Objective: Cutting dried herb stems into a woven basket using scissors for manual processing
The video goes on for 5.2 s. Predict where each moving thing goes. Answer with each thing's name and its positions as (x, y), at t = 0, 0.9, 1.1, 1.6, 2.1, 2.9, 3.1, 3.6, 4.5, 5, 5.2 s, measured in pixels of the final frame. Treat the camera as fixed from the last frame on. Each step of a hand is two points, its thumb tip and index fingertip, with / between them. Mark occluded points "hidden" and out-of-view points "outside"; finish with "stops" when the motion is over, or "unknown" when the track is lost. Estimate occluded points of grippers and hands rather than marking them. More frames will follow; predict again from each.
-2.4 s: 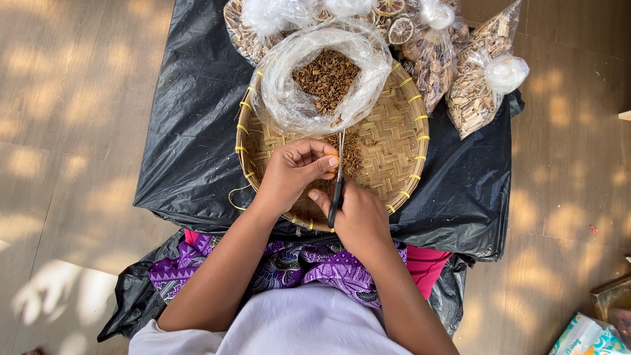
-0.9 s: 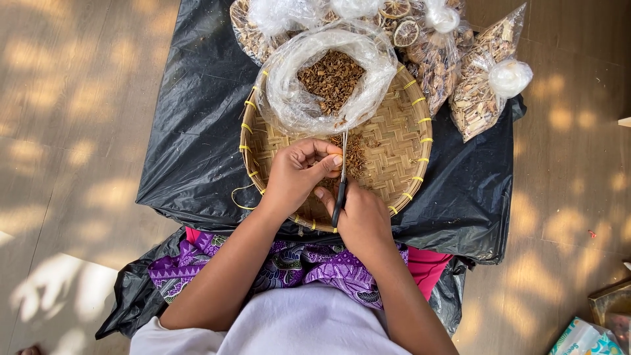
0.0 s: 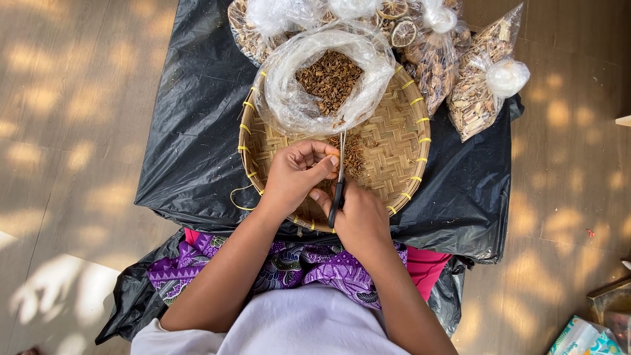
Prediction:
black-handled scissors: (341, 180) (342, 181) (342, 179) (341, 181) (343, 180) (362, 175) (371, 172) (375, 178) (371, 173) (370, 169) (375, 172)
small orange-brown dried herb piece: (335, 160) (336, 160) (336, 158) (335, 156) (339, 158) (321, 151) hidden hidden hidden hidden hidden
small orange-brown dried herb piece: hidden hidden hidden hidden hidden hidden hidden hidden hidden (324, 87) (338, 108)
left hand: (336, 161)/(335, 154) (337, 159)/(338, 155) (337, 159)/(337, 154) (337, 157)/(337, 152) (339, 161)/(340, 155) (315, 157)/(328, 149) (320, 165)/(340, 150) (324, 156)/(335, 143) (312, 82)/(316, 78) (318, 93)/(319, 89) (332, 108)/(333, 104)
right hand: (319, 193)/(337, 200) (319, 193)/(340, 203) (321, 192)/(340, 203) (319, 193)/(339, 201) (320, 191)/(340, 200) (334, 192)/(353, 193) (344, 189)/(359, 188) (341, 195)/(371, 174) (343, 189)/(377, 165) (345, 186)/(372, 169) (342, 185)/(359, 182)

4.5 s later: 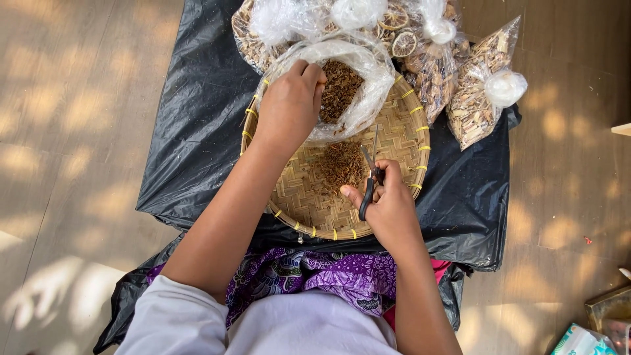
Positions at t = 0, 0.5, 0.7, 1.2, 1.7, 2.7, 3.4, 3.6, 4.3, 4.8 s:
black-handled scissors: (372, 175) (370, 171) (376, 174) (350, 186) (352, 186) (348, 188) stops
small orange-brown dried herb piece: hidden (326, 91) (340, 111) (350, 163) (351, 171) (345, 167) stops
left hand: (315, 86)/(318, 82) (321, 97)/(321, 93) (334, 111)/(336, 108) (349, 165)/(345, 161) (352, 176)/(346, 172) (344, 170)/(341, 167) (347, 170)/(344, 168) (347, 172)/(345, 169) (342, 171)/(339, 170) (341, 170)/(338, 170)
right hand: (344, 190)/(377, 167) (346, 187)/(372, 171) (344, 187)/(359, 183) (324, 207)/(340, 205) (327, 202)/(345, 208) stops

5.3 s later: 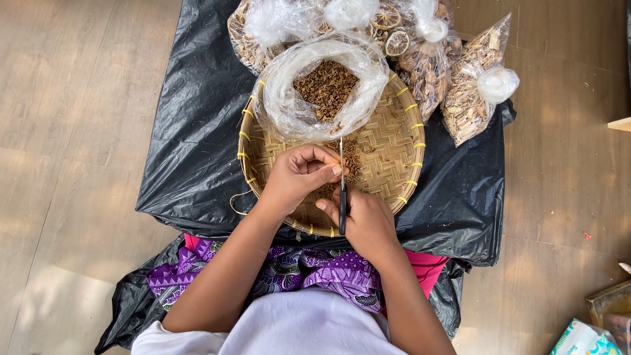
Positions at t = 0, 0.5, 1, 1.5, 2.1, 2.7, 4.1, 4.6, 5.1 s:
black-handled scissors: (343, 188) (341, 191) (340, 190) (340, 190) (339, 190) (355, 184) (377, 145) (354, 178) (355, 180)
left hand: (337, 172)/(334, 167) (337, 169)/(334, 169) (335, 166)/(334, 166) (337, 167)/(335, 164) (335, 165)/(332, 162) (316, 135)/(321, 122) (306, 130)/(321, 125) (319, 96)/(323, 96) (288, 95)/(311, 86)
right hand: (322, 202)/(341, 212) (321, 208)/(339, 211) (322, 206)/(341, 210) (322, 205)/(341, 210) (319, 207)/(339, 212) (327, 195)/(343, 199) (349, 157)/(354, 143) (321, 190)/(346, 180) (324, 188)/(344, 177)

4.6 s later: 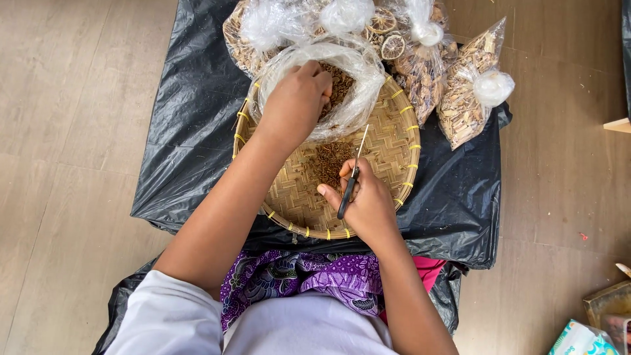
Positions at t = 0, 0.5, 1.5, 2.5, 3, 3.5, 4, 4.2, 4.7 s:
black-handled scissors: (353, 176) (354, 177) (346, 180) (339, 187) stops
small orange-brown dried herb piece: hidden hidden (336, 144) (337, 171) stops
left hand: (318, 94)/(322, 95) (287, 94)/(310, 84) (334, 146)/(335, 146) (338, 171)/(333, 173) stops
right hand: (320, 188)/(345, 177) (323, 185)/(343, 174) (322, 194)/(334, 192) (315, 201)/(334, 208) (314, 200)/(334, 206) (314, 198)/(335, 206) (315, 195)/(332, 201) (315, 194)/(333, 202) (312, 200)/(333, 205)

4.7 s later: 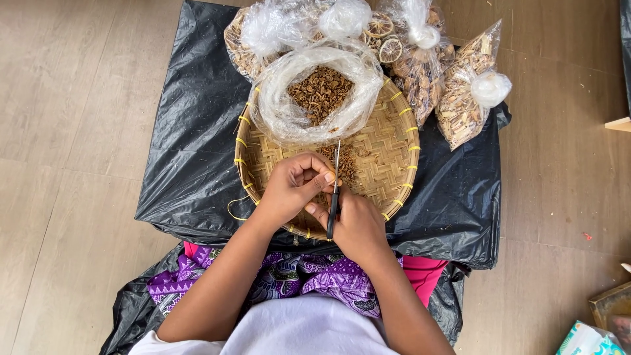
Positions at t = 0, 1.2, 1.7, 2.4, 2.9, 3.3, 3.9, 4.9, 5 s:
small orange-brown dried herb piece: hidden hidden hidden hidden hidden hidden (329, 97) (336, 178) (336, 179)
left hand: (333, 175)/(331, 180) (330, 171)/(327, 175) (329, 172)/(327, 175) (322, 166)/(325, 154) (324, 85)/(330, 81) (324, 91)/(327, 80) (317, 102)/(324, 94) (331, 180)/(327, 174) (334, 182)/(328, 177)

